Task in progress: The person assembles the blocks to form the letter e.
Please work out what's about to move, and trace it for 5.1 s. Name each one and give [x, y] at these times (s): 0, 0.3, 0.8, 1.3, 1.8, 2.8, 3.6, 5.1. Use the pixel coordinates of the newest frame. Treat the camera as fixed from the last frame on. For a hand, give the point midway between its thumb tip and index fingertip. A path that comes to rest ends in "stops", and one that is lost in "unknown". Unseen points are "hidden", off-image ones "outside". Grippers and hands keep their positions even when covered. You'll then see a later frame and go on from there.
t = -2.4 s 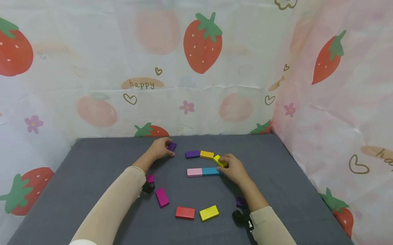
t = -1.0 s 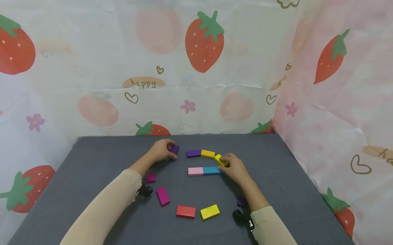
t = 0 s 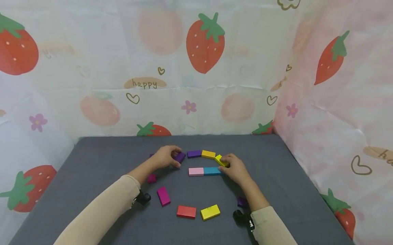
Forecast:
left hand: [180, 155] [181, 156] [182, 157] [183, 157] [182, 157] [183, 156] [182, 155] [154, 156]

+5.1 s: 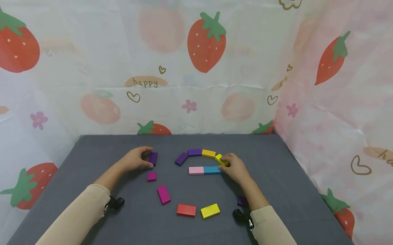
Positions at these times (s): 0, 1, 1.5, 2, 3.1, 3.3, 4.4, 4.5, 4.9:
purple rectangular block: [153, 159] [153, 157] [158, 158] [161, 162] [174, 172] stops
left hand: [154, 154] [155, 153] [158, 154] [162, 158] [174, 168] stops

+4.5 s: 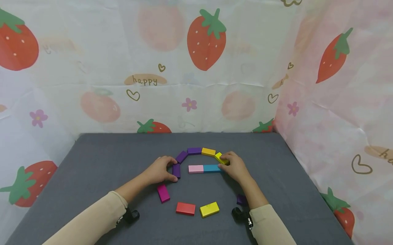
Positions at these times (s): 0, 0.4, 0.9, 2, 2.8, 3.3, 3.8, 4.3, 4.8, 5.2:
left hand: [176, 168] [177, 168] [177, 167] [177, 167] [171, 161] [159, 163] [153, 167] [155, 170] stops

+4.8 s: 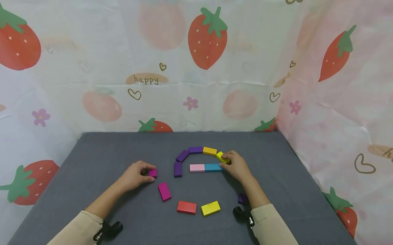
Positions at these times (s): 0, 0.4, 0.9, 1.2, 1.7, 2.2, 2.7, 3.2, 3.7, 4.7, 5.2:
small magenta square block: [153, 174] [153, 173] [154, 169] [159, 164] [172, 160] [182, 162] [185, 166] stops
left hand: [156, 170] [155, 170] [157, 165] [161, 161] [174, 158] [182, 160] [185, 164] stops

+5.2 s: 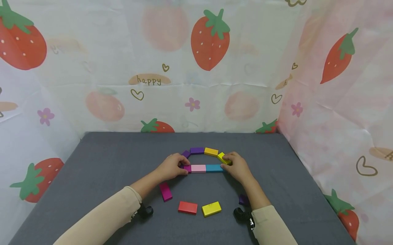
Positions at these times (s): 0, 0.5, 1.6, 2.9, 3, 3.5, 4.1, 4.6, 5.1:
left hand: [187, 166] [183, 161] stops
right hand: [218, 159] [218, 158] [218, 158] [194, 163] [189, 165] [173, 181] [166, 189] stops

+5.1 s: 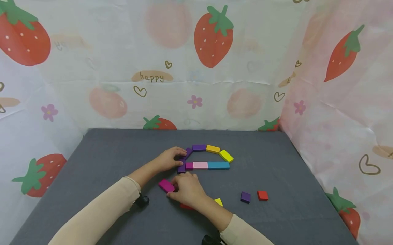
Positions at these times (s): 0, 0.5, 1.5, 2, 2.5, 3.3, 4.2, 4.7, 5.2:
magenta rectangular block: [167, 186] [174, 183] [186, 182] stops
left hand: [183, 156] [183, 156] [184, 156] [183, 156] [183, 156] [184, 156] [184, 165] [182, 175] [184, 177]
right hand: [170, 185] [176, 183] [186, 182] [185, 182] [184, 181] [184, 181] [185, 182] [186, 188] [187, 196]

